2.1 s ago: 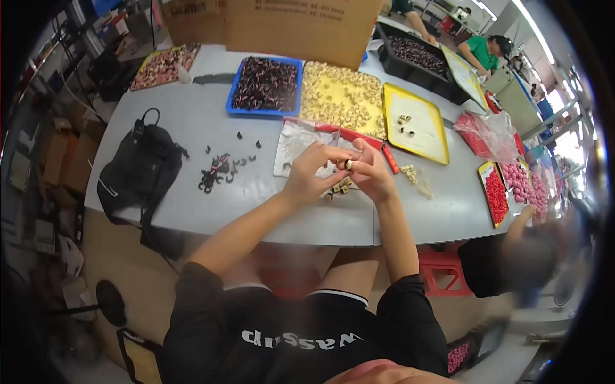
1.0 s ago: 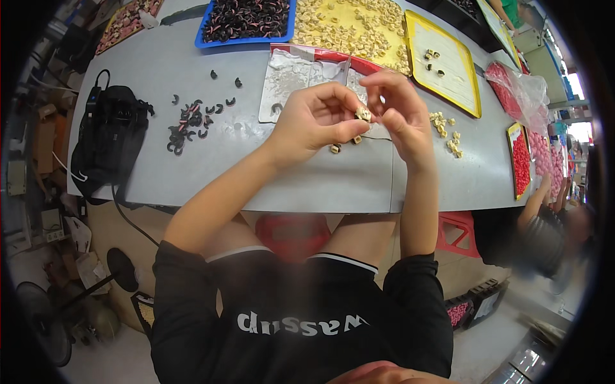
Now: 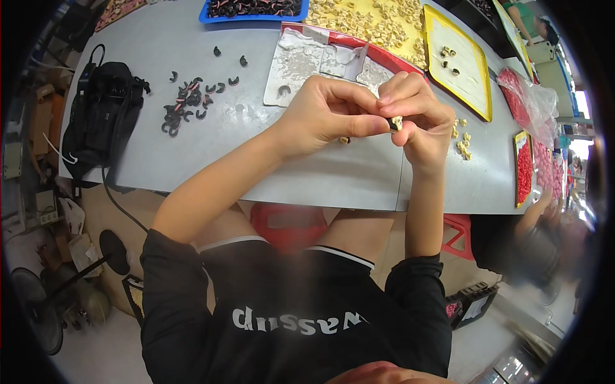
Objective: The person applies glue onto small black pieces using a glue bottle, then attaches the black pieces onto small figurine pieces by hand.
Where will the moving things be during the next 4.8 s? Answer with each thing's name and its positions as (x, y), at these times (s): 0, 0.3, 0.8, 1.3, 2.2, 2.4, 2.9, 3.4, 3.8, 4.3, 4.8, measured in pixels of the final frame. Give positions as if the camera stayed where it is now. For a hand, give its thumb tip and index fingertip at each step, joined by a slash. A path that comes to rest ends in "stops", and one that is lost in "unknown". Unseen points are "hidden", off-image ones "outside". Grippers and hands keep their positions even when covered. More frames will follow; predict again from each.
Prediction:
white glue bottle with blue nozzle: hidden hidden hidden hidden (401, 101) (406, 112) (418, 99) (407, 49) (423, 63) (410, 70) (411, 71)
cream figurine with black piece: (395, 123) (397, 123) (387, 106) (377, 107) (358, 102) stops
small black curved piece: (283, 89) (283, 89) (283, 89) (283, 89) hidden hidden hidden hidden (347, 83) (353, 94) (355, 95)
left hand: (380, 126)/(384, 116) (383, 129)/(385, 121) (381, 113)/(383, 101) (371, 111)/(376, 103) (279, 85)/(284, 74) (280, 94)/(287, 80) (303, 64)/(310, 56) (338, 91)/(346, 77) (342, 93)/(343, 79) (348, 105)/(338, 79) (348, 107)/(339, 81)
right hand: (391, 146)/(383, 111) (392, 144)/(383, 110) (375, 120)/(375, 95) (366, 119)/(368, 96) (388, 128)/(393, 111) (398, 124)/(413, 105) (409, 109)/(424, 91) (411, 50)/(404, 41) (448, 59)/(417, 54) (424, 59)/(402, 62) (421, 62)/(401, 64)

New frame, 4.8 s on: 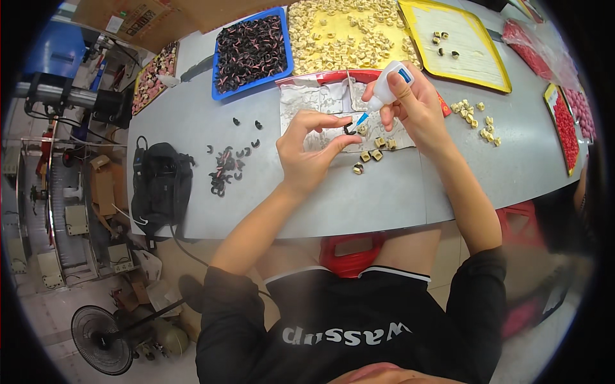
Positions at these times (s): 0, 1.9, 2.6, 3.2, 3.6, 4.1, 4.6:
white glue bottle with blue nozzle: (389, 85) hidden (396, 84) (425, 61) (413, 112) (413, 123) (413, 123)
small black curved piece: (349, 129) (353, 133) (351, 133) (346, 125) (329, 115) stops
left hand: (353, 138)/(331, 121) (359, 143)/(330, 119) (358, 142)/(328, 120) (352, 135)/(321, 115) (341, 120)/(310, 104) (338, 114)/(315, 100) (340, 113)/(318, 101)

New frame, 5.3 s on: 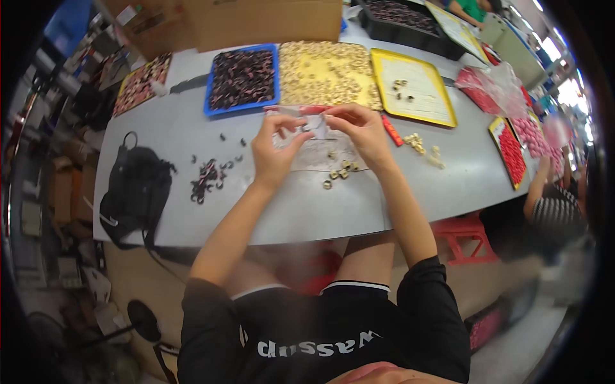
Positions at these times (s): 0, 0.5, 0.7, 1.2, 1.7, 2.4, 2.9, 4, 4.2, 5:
small black curved piece: (305, 128) (309, 136) (310, 139) (311, 140) (314, 143) (322, 168) (312, 142) (318, 152) (318, 152) (315, 140)
small cream figurine piece: (324, 115) (316, 134) (317, 137) (317, 139) (318, 142) (327, 167) (315, 140) (321, 149) (320, 150) (318, 138)
left hand: (309, 135)/(291, 123) (314, 144)/(299, 131) (315, 147)/(292, 132) (315, 149)/(293, 134) (320, 151)/(305, 135) (326, 170)/(322, 159) (319, 154)/(312, 139) (313, 155)/(331, 146) (312, 155)/(332, 146) (319, 150)/(317, 137)
right hand: (330, 122)/(328, 113) (321, 134)/(318, 130) (324, 135)/(320, 133) (324, 136)/(321, 137) (325, 140)/(324, 125) (329, 168)/(330, 138) (326, 143)/(323, 122) (319, 157)/(314, 144) (319, 157)/(312, 144) (325, 147)/(316, 132)

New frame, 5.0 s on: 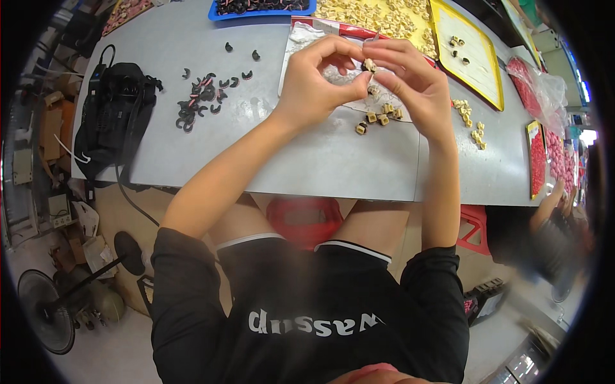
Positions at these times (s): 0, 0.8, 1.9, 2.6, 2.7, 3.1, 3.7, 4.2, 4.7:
small black curved piece: (365, 66) hidden hidden (430, 74) hidden hidden hidden hidden hidden
small cream figurine piece: (370, 64) (354, 92) (363, 71) (429, 74) hidden hidden hidden hidden hidden
bunch of cream and black figurines: (381, 117) (381, 117) (381, 117) (381, 117) (381, 117) (366, 116) (428, 66) (457, 44) (456, 45)
left hand: (367, 80)/(367, 63) (348, 99)/(352, 82) (354, 80)/(358, 77) (353, 62)/(348, 60) (353, 67)/(349, 65) (358, 67)/(351, 64) (354, 77)/(351, 73) (354, 74)/(353, 72) (347, 71)/(346, 64)
right hand: (377, 78)/(369, 56) (365, 97)/(354, 75) (367, 76)/(359, 65) (432, 55)/(417, 48) (414, 71)/(413, 62) (348, 109)/(377, 85) (364, 97)/(372, 98) (459, 37)/(464, 48) (458, 54)/(457, 54)

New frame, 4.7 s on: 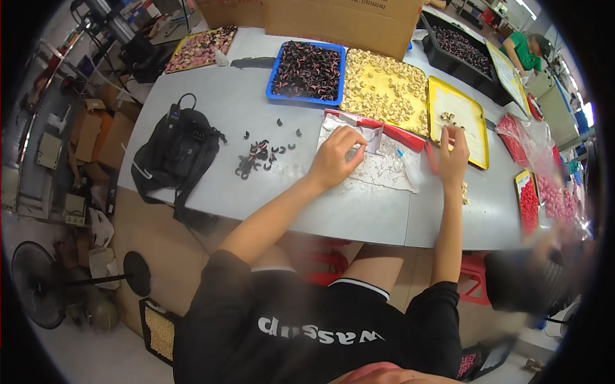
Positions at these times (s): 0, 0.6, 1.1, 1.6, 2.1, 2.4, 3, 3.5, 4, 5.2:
left hand: (362, 151)/(362, 146) (308, 99)/(293, 76) (320, 79)/(306, 67) (299, 94)/(277, 71) (297, 148)/(271, 118) (297, 137)/(285, 126) (297, 124)/(283, 131) (318, 125)/(305, 139) (362, 157)/(356, 145) (362, 143)/(369, 137)
right hand: (446, 131)/(446, 131) (442, 147)/(442, 146) (443, 155)/(445, 153) (449, 158)/(449, 154) (449, 154)/(450, 150) (447, 144)/(446, 143) (446, 143)/(445, 143) (442, 144)/(441, 144) (437, 145)/(436, 144) (377, 175)/(375, 168)

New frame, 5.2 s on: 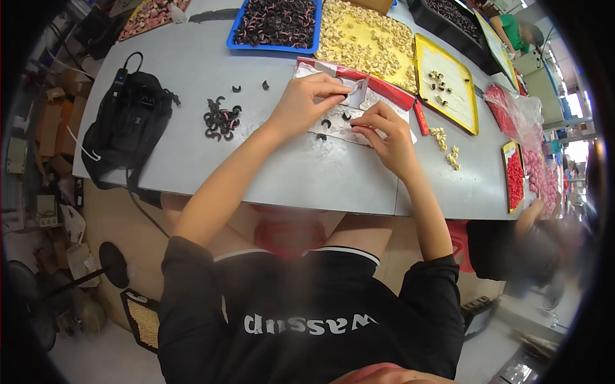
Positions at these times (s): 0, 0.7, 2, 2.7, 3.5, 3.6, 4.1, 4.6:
white glue bottle with blue nozzle: (401, 129) (401, 129) (416, 122) (364, 118) (412, 95) (378, 111) (380, 110) (363, 119)
small black curved piece: (345, 96) (336, 80) (339, 88) (315, 59) (324, 67) (321, 66) (308, 49) (306, 41)
small black curved piece: (353, 124) hidden (374, 130) (374, 130) (374, 130) hidden hidden hidden
left hand: (341, 96)/(349, 88) (331, 82)/(341, 74) (339, 94)/(341, 85) (315, 66)/(318, 57) (327, 78)/(327, 63) (325, 77)/(324, 61) (312, 55)/(309, 48) (313, 46)/(307, 40)
right hand: (359, 133)/(356, 125) (325, 146)/(320, 137) (414, 131)/(421, 115) (359, 125)/(371, 112) (418, 97)/(415, 86) (375, 120)/(376, 102) (359, 116)/(367, 107) (354, 125)/(346, 113)

